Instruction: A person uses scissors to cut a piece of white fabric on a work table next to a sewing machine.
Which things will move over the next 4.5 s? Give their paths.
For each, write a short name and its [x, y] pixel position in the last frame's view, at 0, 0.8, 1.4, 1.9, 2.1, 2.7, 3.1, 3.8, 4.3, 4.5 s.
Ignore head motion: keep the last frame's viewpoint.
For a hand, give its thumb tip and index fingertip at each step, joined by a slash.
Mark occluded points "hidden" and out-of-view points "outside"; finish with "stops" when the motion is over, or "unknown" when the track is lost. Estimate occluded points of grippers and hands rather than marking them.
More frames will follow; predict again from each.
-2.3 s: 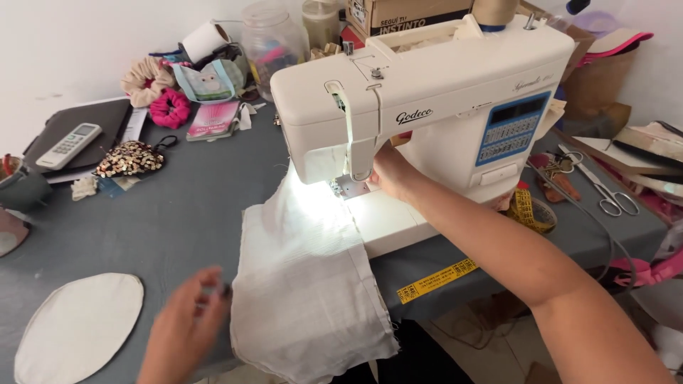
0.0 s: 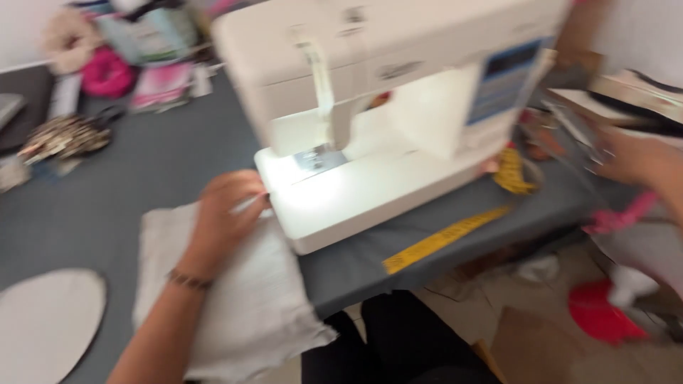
long white fabric panel: [235, 290] [221, 293] [221, 286] [214, 284] [210, 289] [216, 282] [202, 256] [186, 270] stops
silver metal scissors: [578, 134] [527, 245] [337, 241] [346, 243] [366, 254] [360, 228] [450, 289] outside [371, 342] [376, 308]
left hand: [268, 197]/[267, 197] [259, 248]/[244, 228] [254, 238]/[246, 228] [240, 232]/[238, 228] [225, 235]/[222, 233] [233, 230]/[227, 226] [201, 173]/[196, 188] outside/[340, 380] [330, 375]/[336, 379] [311, 330]/[281, 300]
right hand: [593, 172]/[595, 147] [511, 290]/[474, 250] [328, 296]/[343, 277] [328, 303]/[346, 282] [331, 315]/[364, 295] [336, 289]/[347, 276] [465, 349]/[435, 314] outside [346, 353]/[319, 339] [355, 320]/[341, 316]

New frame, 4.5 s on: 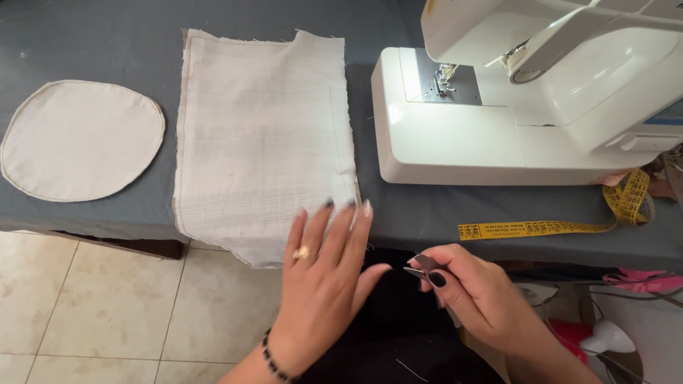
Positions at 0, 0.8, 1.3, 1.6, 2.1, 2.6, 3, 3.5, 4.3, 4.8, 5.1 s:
long white fabric panel: [267, 144] [267, 166] [163, 272] [159, 177] [105, 205] [116, 208] [120, 206] [131, 202] [114, 205] [109, 198] [111, 194]
silver metal scissors: [425, 269] [404, 175] [401, 180] [435, 247] [411, 245] [391, 270] [369, 248] [389, 271] [359, 269] [376, 243] [372, 242]
left hand: [384, 263]/[370, 221] [234, 262]/[210, 250] outside [40, 66]/outside [254, 334]/[275, 255] [291, 281]/[281, 228] [293, 263]/[296, 266] [277, 232]/[288, 234] [266, 261]/[290, 236] [257, 259]/[282, 229] [259, 260]/[280, 231]
right hand: [438, 275]/[415, 263] [391, 186]/[345, 176] [351, 204]/[335, 203] [374, 303]/[344, 223] [355, 236]/[340, 236] [359, 271]/[352, 274] [340, 249]/[344, 242] [333, 266]/[332, 262] [338, 273]/[341, 275] [320, 259]/[349, 250] [314, 260]/[343, 248]

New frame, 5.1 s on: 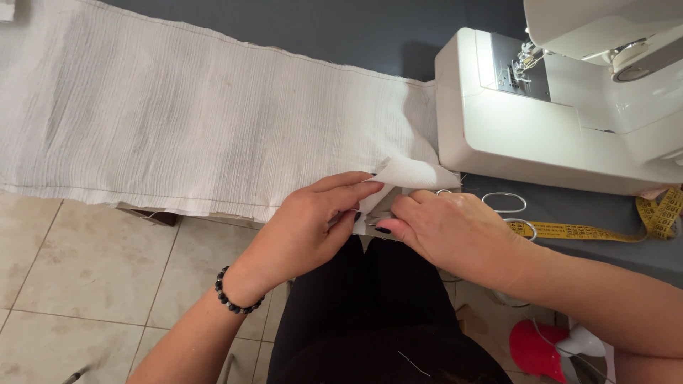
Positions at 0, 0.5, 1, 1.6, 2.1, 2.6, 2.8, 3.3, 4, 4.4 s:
long white fabric panel: [219, 119] [219, 121] [227, 122] [239, 118] [227, 123] [216, 122] stops
silver metal scissors: [448, 215] [447, 216] [464, 237] [460, 302] [427, 368] [461, 259] [453, 270] [439, 243] [439, 238] [431, 235]
left hand: [351, 212]/[379, 186] [350, 210]/[379, 183] [353, 184]/[369, 150] [348, 208]/[378, 173] [346, 211]/[380, 186] [339, 213]/[378, 195] [331, 218]/[383, 202] [325, 222]/[387, 207] [333, 215]/[388, 200] [329, 213]/[390, 200]
right hand: [386, 226]/[412, 219] [382, 232]/[410, 226] [409, 219]/[404, 221] [453, 283]/[424, 283] [446, 368]/[425, 373] [484, 308]/[474, 279] [464, 335]/[478, 282] [447, 287]/[476, 250] [447, 286]/[474, 239] [441, 265]/[471, 233]

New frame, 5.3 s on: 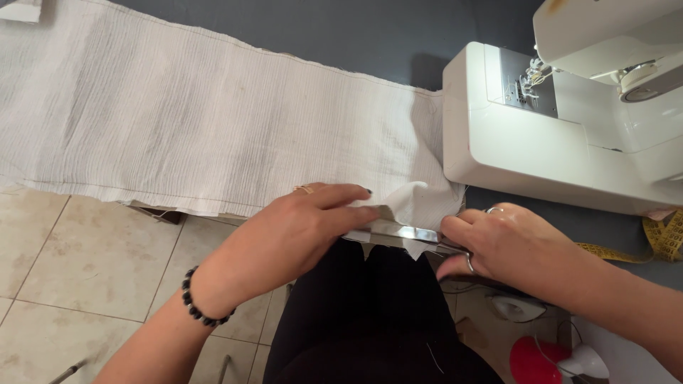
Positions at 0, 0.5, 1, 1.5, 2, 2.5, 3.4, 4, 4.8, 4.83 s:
long white fabric panel: [226, 121] [221, 121] [217, 120] [218, 121] [220, 123] [220, 125] [211, 124] [215, 125] [221, 114] [221, 120]
silver metal scissors: [432, 239] [430, 236] [428, 237] [429, 237] [432, 237] [425, 237] [376, 261] [395, 272] [447, 248] [453, 255]
left hand: [327, 222]/[374, 214] [315, 215]/[365, 207] [322, 213]/[365, 202] [314, 207]/[350, 207] [324, 213]/[358, 206] [322, 210]/[357, 202] [323, 209]/[358, 183] [350, 169]/[369, 155] [357, 170]/[364, 119] [359, 177]/[368, 127]
right hand: [438, 280]/[467, 238] [437, 263]/[467, 237] [435, 275]/[462, 233] [433, 275]/[461, 235] [442, 283]/[475, 245] [433, 279]/[465, 243] [395, 236]/[370, 224] [418, 240]/[410, 238] [438, 260]/[444, 229] [440, 268]/[450, 234]

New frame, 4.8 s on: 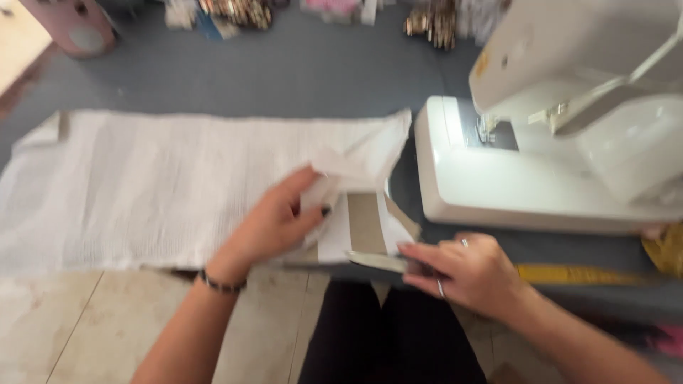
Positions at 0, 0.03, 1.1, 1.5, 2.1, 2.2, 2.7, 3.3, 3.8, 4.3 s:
long white fabric panel: [203, 190] [203, 194] [236, 182] [216, 184] [214, 182] stops
silver metal scissors: [411, 267] [417, 272] [427, 263] [413, 276] [400, 280] [399, 280] [397, 274] [402, 279] [399, 276] [397, 274]
left hand: [322, 213]/[322, 170] [324, 218]/[327, 176] [323, 241]/[354, 202] [295, 249]/[322, 219] [285, 239]/[312, 221] [286, 237]/[310, 219] [288, 237]/[310, 220] [290, 243]/[310, 232] [284, 237]/[308, 221] [282, 235]/[307, 221]
right hand: [407, 279]/[404, 250] [410, 286]/[410, 254] [433, 310]/[442, 274] [426, 333]/[458, 285] [411, 323]/[442, 278] [410, 320]/[441, 278] [404, 299]/[435, 273] [415, 328]/[442, 274] [413, 317]/[438, 274] [408, 305]/[435, 274]

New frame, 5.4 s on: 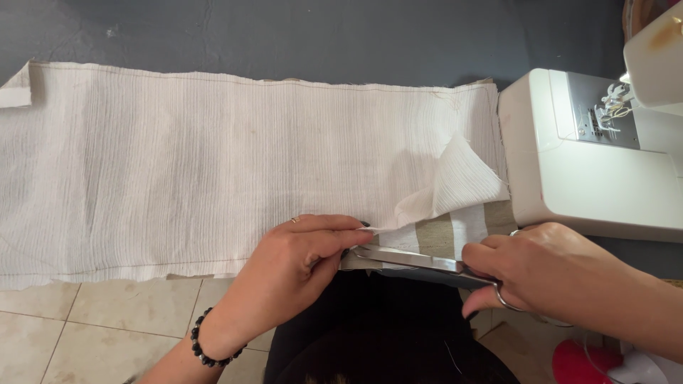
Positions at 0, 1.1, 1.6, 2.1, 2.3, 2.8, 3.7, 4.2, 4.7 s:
silver metal scissors: [448, 267] [452, 266] [449, 264] [451, 266] [458, 262] [457, 264] [445, 265] [445, 261] [422, 286]
left hand: [340, 251]/[371, 237] [335, 246]/[370, 233] [336, 245]/[371, 232] [336, 244]/[370, 230] [335, 245]/[369, 230] [337, 242]/[370, 229] [334, 242]/[369, 227] [334, 240]/[367, 225] [343, 236]/[363, 230]
right hand: [465, 316]/[496, 272] [471, 318]/[506, 274] [469, 303]/[503, 272] [467, 320]/[500, 274] [476, 320]/[512, 273] [473, 320]/[509, 275] [462, 313]/[492, 273] [461, 302]/[492, 268] [428, 279]/[419, 256]

